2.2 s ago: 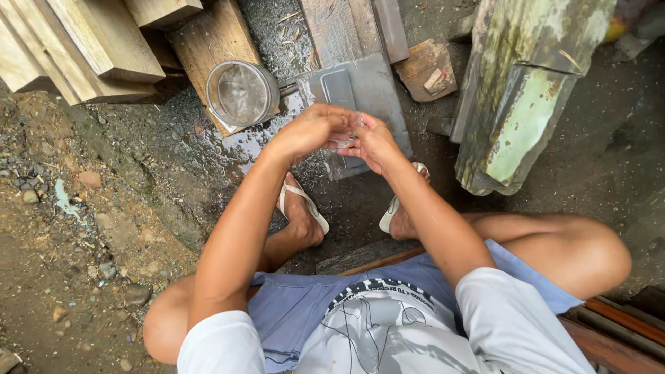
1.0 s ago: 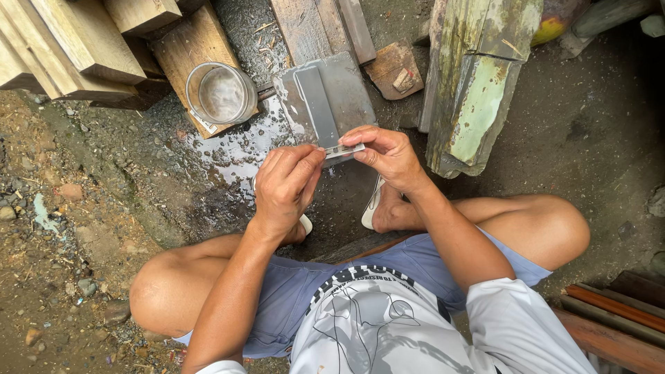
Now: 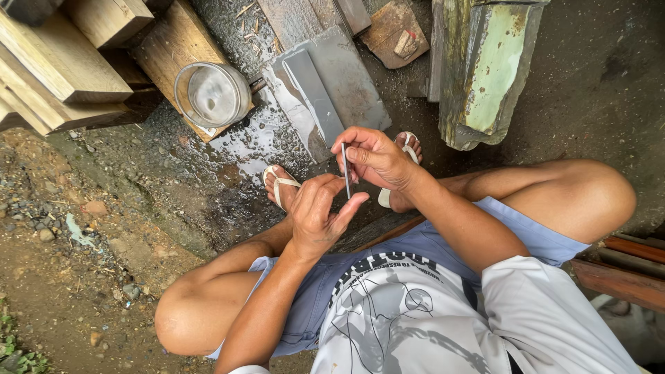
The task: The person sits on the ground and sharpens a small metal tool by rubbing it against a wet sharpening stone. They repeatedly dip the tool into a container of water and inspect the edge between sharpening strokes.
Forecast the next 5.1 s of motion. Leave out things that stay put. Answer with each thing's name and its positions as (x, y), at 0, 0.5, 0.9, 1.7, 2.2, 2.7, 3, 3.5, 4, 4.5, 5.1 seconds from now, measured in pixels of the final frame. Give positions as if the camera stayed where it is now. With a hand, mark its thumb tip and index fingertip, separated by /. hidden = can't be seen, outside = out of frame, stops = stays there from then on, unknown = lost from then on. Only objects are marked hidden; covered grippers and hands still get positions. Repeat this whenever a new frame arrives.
small slotted metal blade: (346, 169) (340, 175) (344, 169) (340, 172) (342, 170) (341, 174) (344, 169) (345, 129) (340, 125) (337, 121) (329, 117)
left hand: (364, 197)/(343, 183) (356, 197)/(335, 191) (344, 188)/(339, 186) (335, 183)/(330, 184) (340, 186)/(335, 187) (335, 189)/(331, 190) (345, 189)/(336, 184) (356, 197)/(348, 188) (357, 199)/(350, 190) (359, 202)/(353, 194) (359, 196)/(355, 188)
right hand: (350, 152)/(336, 150) (349, 159)/(341, 153) (350, 157)/(345, 153) (352, 162)/(345, 159) (353, 161)/(346, 159) (352, 165)/(345, 163) (353, 157)/(346, 152) (344, 119)/(338, 110) (345, 126)/(341, 106) (345, 141)/(331, 124) (334, 125)/(318, 107)

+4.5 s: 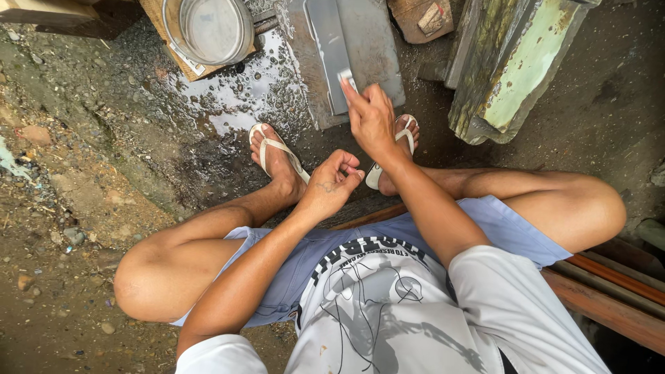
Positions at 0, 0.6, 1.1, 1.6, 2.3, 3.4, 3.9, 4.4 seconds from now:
small slotted metal blade: (349, 87) (344, 81) (342, 43) (356, 76) (340, 55) (372, 135) (371, 156) (405, 154)
left hand: (361, 179)/(355, 170) (362, 173)/(359, 163) (364, 173)/(361, 163) (362, 170)/(357, 160) (365, 169)/(362, 161) (357, 139)/(354, 144) (333, 146)/(338, 154) (211, 24)/(214, 29)
right hand: (353, 111)/(343, 90) (346, 91)/(335, 67) (349, 86)/(340, 63) (356, 96)/(348, 73) (349, 89)/(339, 68) (394, 134)/(384, 143) (387, 150)/(376, 152) (402, 158)/(398, 157)

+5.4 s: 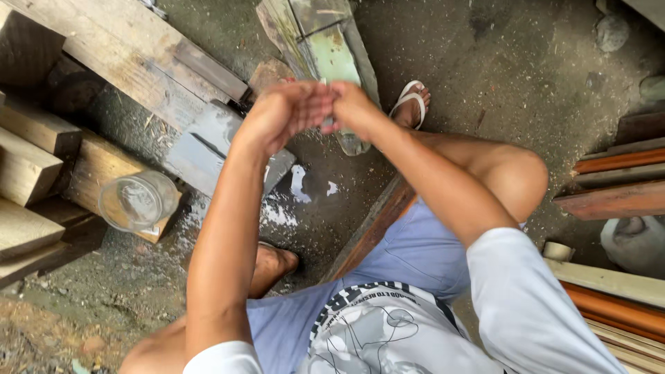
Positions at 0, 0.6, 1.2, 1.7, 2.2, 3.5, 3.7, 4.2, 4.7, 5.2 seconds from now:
small slotted metal blade: (330, 108) (350, 91) (351, 99) (357, 114) (357, 136) (348, 65) (346, 77) (354, 84) (351, 101) (353, 87)
left hand: (296, 87)/(316, 90) (338, 90)/(347, 72) (342, 93)/(346, 86) (340, 111)/(344, 106) (346, 107)/(358, 105) (344, 68)/(346, 69) (344, 62)/(345, 63) (348, 67)/(346, 69) (353, 95)/(355, 94) (342, 91)/(350, 91)
right hand: (332, 100)/(320, 93) (349, 99)/(356, 92) (355, 107)/(359, 94) (358, 129)/(360, 108) (359, 122)/(355, 105) (346, 114)/(352, 95) (355, 88)/(354, 77) (358, 95)/(360, 82) (356, 117)/(358, 107) (359, 115)/(360, 104)

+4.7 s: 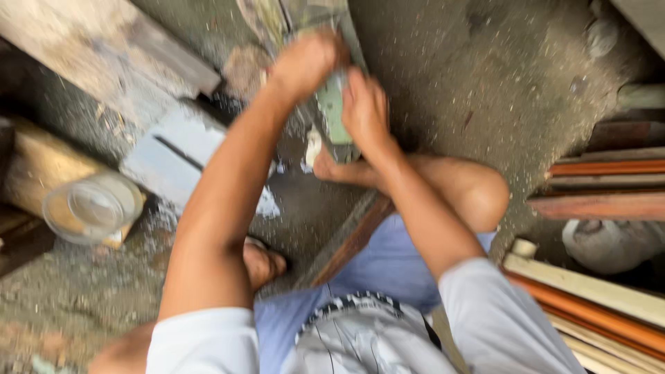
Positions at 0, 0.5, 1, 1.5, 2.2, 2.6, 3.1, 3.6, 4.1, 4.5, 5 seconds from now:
small slotted metal blade: (341, 77) (343, 60) (351, 110) (349, 96) (354, 123) (354, 114) (341, 103) (333, 65) (337, 68) (331, 52) (338, 120)
left hand: (343, 68)/(345, 66) (329, 65)/(339, 63) (334, 77)/(344, 76) (342, 70)/(351, 71) (337, 91)/(346, 91) (338, 90)/(344, 90) (325, 80)/(339, 81) (333, 68)/(340, 65) (337, 78)/(343, 77) (331, 56)/(338, 57) (326, 100)/(336, 100)
right hand: (348, 97)/(350, 85) (352, 96)/(352, 84) (352, 103)/(352, 91) (352, 95)/(351, 79) (354, 112)/(352, 98) (351, 112)/(352, 93) (346, 103)/(345, 90) (347, 96)/(345, 84) (350, 92)/(348, 77) (348, 83)/(344, 70) (342, 113)/(343, 95)

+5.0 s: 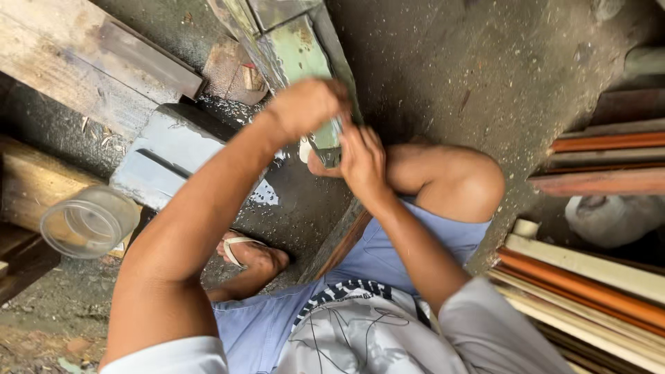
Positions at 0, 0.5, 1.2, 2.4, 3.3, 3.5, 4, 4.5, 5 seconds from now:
small slotted metal blade: (337, 125) (346, 140) (338, 107) (328, 81) (344, 123) (333, 94) (347, 126) (346, 121) (335, 86)
left hand: (325, 104)/(335, 103) (334, 111)/(343, 111) (332, 94)/(340, 94) (328, 71)/(340, 71) (338, 98)/(345, 96) (338, 116)/(344, 112) (336, 107)/(348, 105) (336, 93)/(347, 90) (334, 66)/(344, 63)
right hand: (341, 118)/(340, 101) (346, 129)/(344, 112) (347, 114)/(346, 100) (344, 104)/(340, 95) (345, 118)/(343, 102) (335, 155)/(342, 127) (351, 136)/(349, 115) (345, 117)/(340, 95) (348, 97)/(344, 85)

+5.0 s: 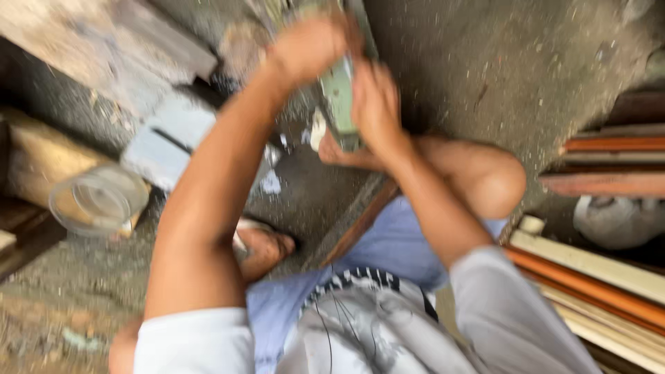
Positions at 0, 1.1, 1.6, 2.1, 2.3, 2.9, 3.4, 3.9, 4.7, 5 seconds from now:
small slotted metal blade: (348, 68) (356, 116) (355, 112) (345, 75) (357, 103) (355, 100) (336, 118) (282, 212) (257, 252) (257, 253)
left hand: (348, 48)/(357, 45) (341, 86)/(353, 83) (346, 89)/(355, 88) (352, 58)/(356, 63) (354, 81)/(365, 80) (349, 80)/(360, 80) (299, 54)/(303, 26) (262, 216)/(260, 206) (243, 259)/(241, 252) (244, 256)/(241, 249)
right hand: (361, 79)/(358, 66) (356, 110)/(354, 91) (358, 104)/(356, 83) (360, 90)/(357, 79) (361, 104)/(360, 82) (360, 101)/(357, 78) (353, 114)/(328, 102) (298, 207)/(275, 216) (273, 248)/(256, 262) (272, 249)/(255, 259)

